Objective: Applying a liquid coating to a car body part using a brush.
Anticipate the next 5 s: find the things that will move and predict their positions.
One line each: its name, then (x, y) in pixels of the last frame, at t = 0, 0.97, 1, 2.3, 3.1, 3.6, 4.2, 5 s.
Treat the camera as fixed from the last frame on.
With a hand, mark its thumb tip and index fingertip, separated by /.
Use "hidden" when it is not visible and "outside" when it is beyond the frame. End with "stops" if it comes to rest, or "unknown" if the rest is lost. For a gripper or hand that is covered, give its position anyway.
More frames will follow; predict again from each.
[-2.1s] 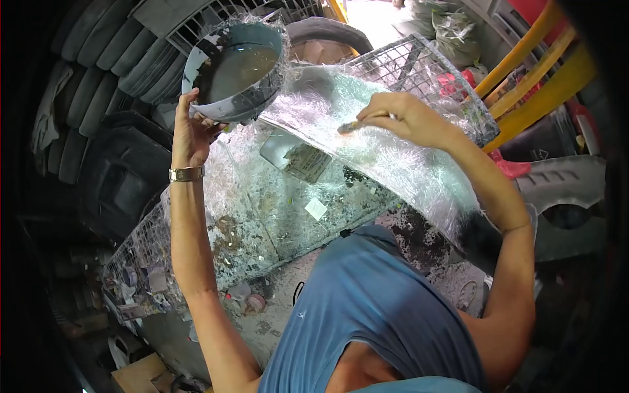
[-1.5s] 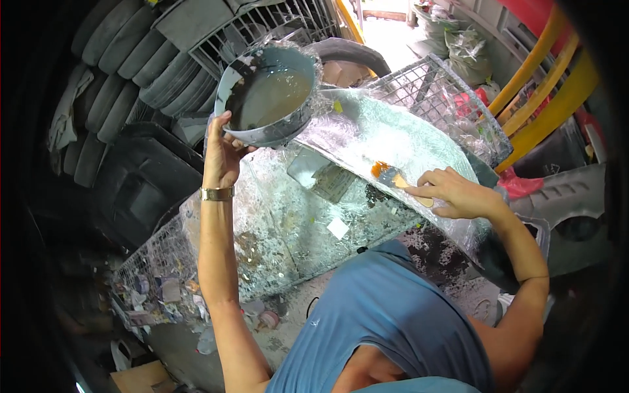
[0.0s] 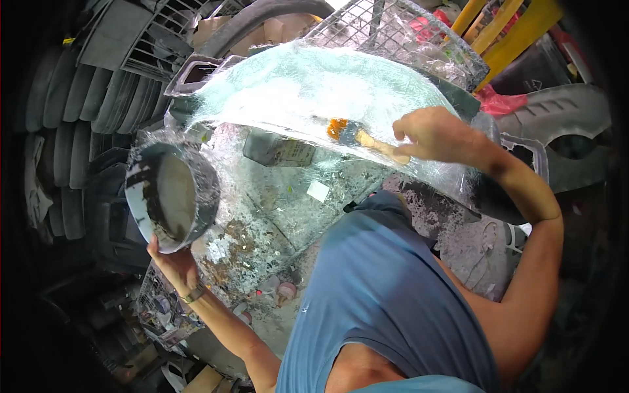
blue-grey tub of resin: (172, 195) (207, 159) (207, 155) (183, 144) (188, 116) (171, 116) (149, 187) (218, 243)
wooden-handled paintbrush: (364, 140) (330, 10) (322, 3) (316, 125) (204, 80) (264, 35) (320, 125) (356, 24)
left hand: (150, 238)/(156, 217) (171, 212)/(173, 191) (172, 204)/(172, 184) (143, 191)/(158, 170) (149, 155)/(166, 143) (134, 152)/(154, 147) (129, 237)/(139, 218) (208, 281)/(208, 261)
right hand: (401, 145)/(407, 134) outside outside (296, 101)/(315, 103) (196, 67)/(212, 62) outside/(276, 15) (332, 125)/(328, 121) outside/(374, 9)

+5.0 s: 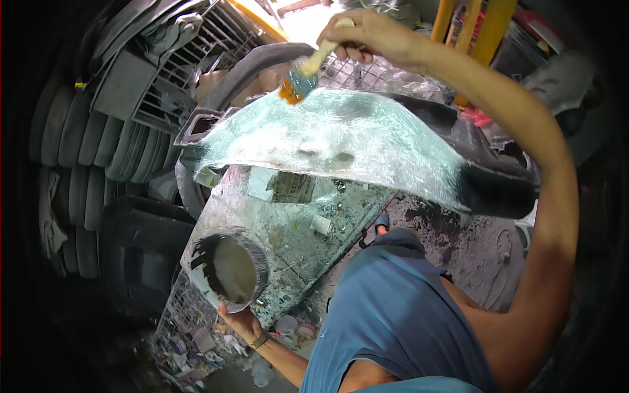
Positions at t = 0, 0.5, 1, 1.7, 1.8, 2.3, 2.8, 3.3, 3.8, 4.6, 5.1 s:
blue-grey tub of resin: (229, 270) (314, 256) (435, 283) (495, 284) (500, 271) (485, 260) (534, 231) (538, 164) (534, 143) (514, 100) (491, 90)
wooden-handled paintbrush: (313, 64) (367, 223) (472, 311) (529, 298) (539, 286) (570, 238) (581, 168) (577, 115) (552, 84) (508, 65) (489, 64)
left hand: (219, 304)/(220, 288) (285, 276)/(271, 259) (405, 285)/(402, 264) (471, 304)/(460, 282) (476, 294)/(463, 271) (481, 285)/(467, 263) (545, 245)/(527, 235) (554, 188)/(537, 180) (557, 169)/(545, 172) (539, 113)/(532, 135) (516, 103)/(512, 125)
right hand: (326, 36)/(325, 49) (415, 207)/(396, 206) (483, 316)/(479, 311) (538, 295)/(537, 289) (546, 283)/(545, 278) (570, 242)/(569, 239) (591, 183)/(590, 181) (580, 116)/(574, 113) (557, 87)/(549, 84) (509, 62)/(505, 64) (484, 56)/(482, 58)

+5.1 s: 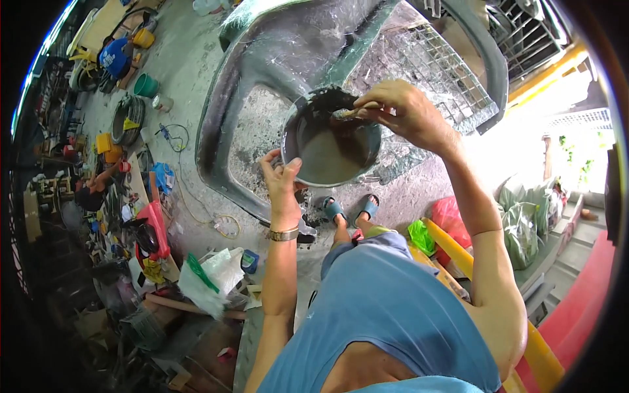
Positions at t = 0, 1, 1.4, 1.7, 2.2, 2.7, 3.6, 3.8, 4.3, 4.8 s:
blue-grey tub of resin: (331, 140) (305, 50) (304, 47) (309, 42) (308, 43) (308, 49) (320, 50) (315, 56) (317, 61) (318, 54)
wooden-handled paintbrush: (352, 114) outside outside (322, 15) outside outside outside outside outside outside
left hand: (294, 158)/(279, 148) (272, 69)/(261, 73) (271, 67)/(259, 71) (276, 59)/(266, 65) (275, 61)/(263, 66) (277, 67)/(266, 72) (291, 67)/(276, 70) (288, 73)/(274, 77) (291, 78)/(276, 82) (290, 69)/(274, 74)
right hand: (367, 114)/(361, 104) outside outside (330, 2)/(333, 4) outside outside outside outside (276, 2)/outside outside

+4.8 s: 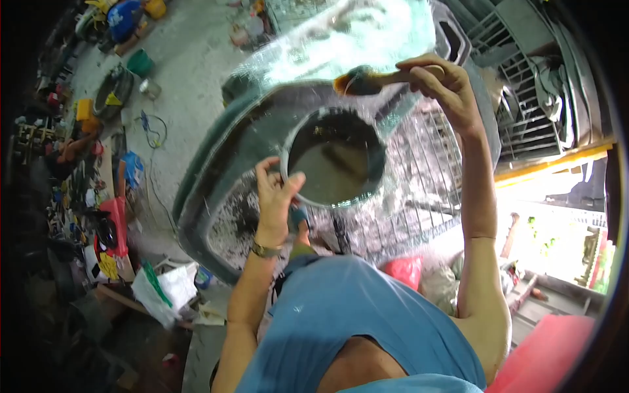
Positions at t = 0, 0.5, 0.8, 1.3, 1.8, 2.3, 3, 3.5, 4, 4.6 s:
blue-grey tub of resin: (334, 157) (343, 144) (345, 150) (347, 158) (350, 159) (360, 147) (354, 165) (359, 172) stops
wooden-handled paintbrush: (385, 79) (384, 103) (326, 40) (330, 30) (363, 18) (387, 139) (330, 47) (357, 31) (315, 58) (370, 35)
left hand: (301, 172)/(281, 157) (314, 161)/(291, 149) (315, 168)/(293, 154) (318, 174)/(296, 158) (321, 172)/(298, 156) (330, 159)/(306, 145) (325, 179)/(304, 162) (329, 184)/(308, 165) (329, 185)/(309, 166) (334, 181)/(312, 163)
right hand: (412, 72)/(398, 64) (409, 85)/(398, 89) (344, 28)/(336, 31) (343, 17)/(339, 21) (382, 11)/(377, 13) (402, 128)/(400, 128) (331, 62)/(333, 54) (373, 20)/(370, 24) (323, 70)/(324, 60) (391, 27)/(385, 32)

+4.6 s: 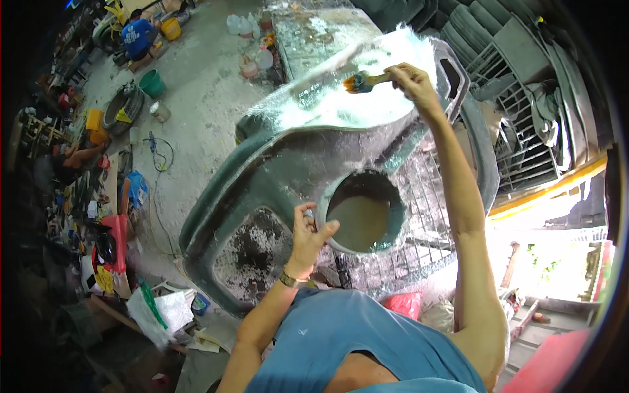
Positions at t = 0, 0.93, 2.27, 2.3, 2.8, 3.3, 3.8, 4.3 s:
blue-grey tub of resin: (361, 211) (369, 197) (368, 214) (368, 213) (369, 216) (374, 192) (378, 196) (374, 207)
wooden-handled paintbrush: (374, 81) (381, 69) (331, 97) (336, 94) (381, 75) (400, 185) (408, 78) (363, 76)
left hand: (337, 223)/(317, 205) (343, 208)/(321, 193) (344, 226)/(323, 207) (345, 225)/(324, 207) (346, 225)/(324, 208) (354, 206)/(330, 190) (351, 209)/(331, 192) (347, 219)/(329, 202)
right hand: (394, 72)/(388, 77) (385, 74)/(386, 70) (342, 89)/(338, 88) (349, 84)/(343, 84) (396, 65)/(391, 67) (407, 187)/(406, 181) (421, 73)/(416, 78) (360, 78)/(366, 78)

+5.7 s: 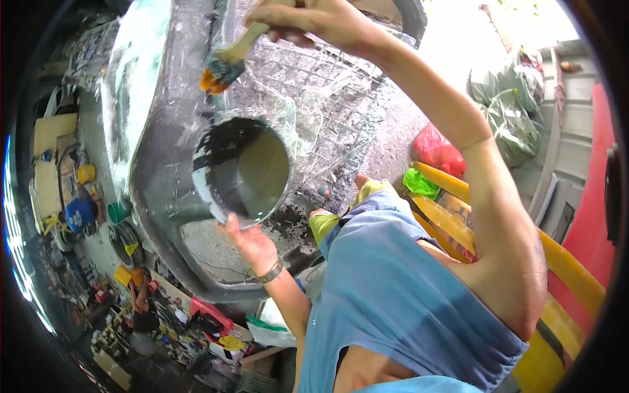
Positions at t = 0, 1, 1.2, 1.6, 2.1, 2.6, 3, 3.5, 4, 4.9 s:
blue-grey tub of resin: (243, 171) (241, 134) (206, 128) (212, 143) (230, 153) (233, 144) (210, 127) (211, 131) (220, 132) (228, 138)
wooden-handled paintbrush: (239, 49) (237, 89) (159, 72) (125, 128) (119, 125) (124, 85) (194, 107) (114, 137) (116, 152) (115, 178)
left hand: (226, 217)/(222, 205) (243, 179)/(235, 185) (214, 177)/(212, 185) (221, 190)/(219, 198) (237, 198)/(232, 203) (236, 188)/(230, 195) (215, 168)/(215, 178) (217, 168)/(215, 179) (228, 168)/(224, 177) (239, 172)/(231, 180)
right hand: (261, 13)/(266, 27) (213, 69)/(231, 71) (143, 45)/(155, 49) (120, 113)/(118, 118) (123, 108)/(117, 116) (121, 76)/(122, 80) (188, 88)/(188, 89) (101, 123)/(113, 122) (102, 145)/(111, 143) (112, 188)/(112, 183)

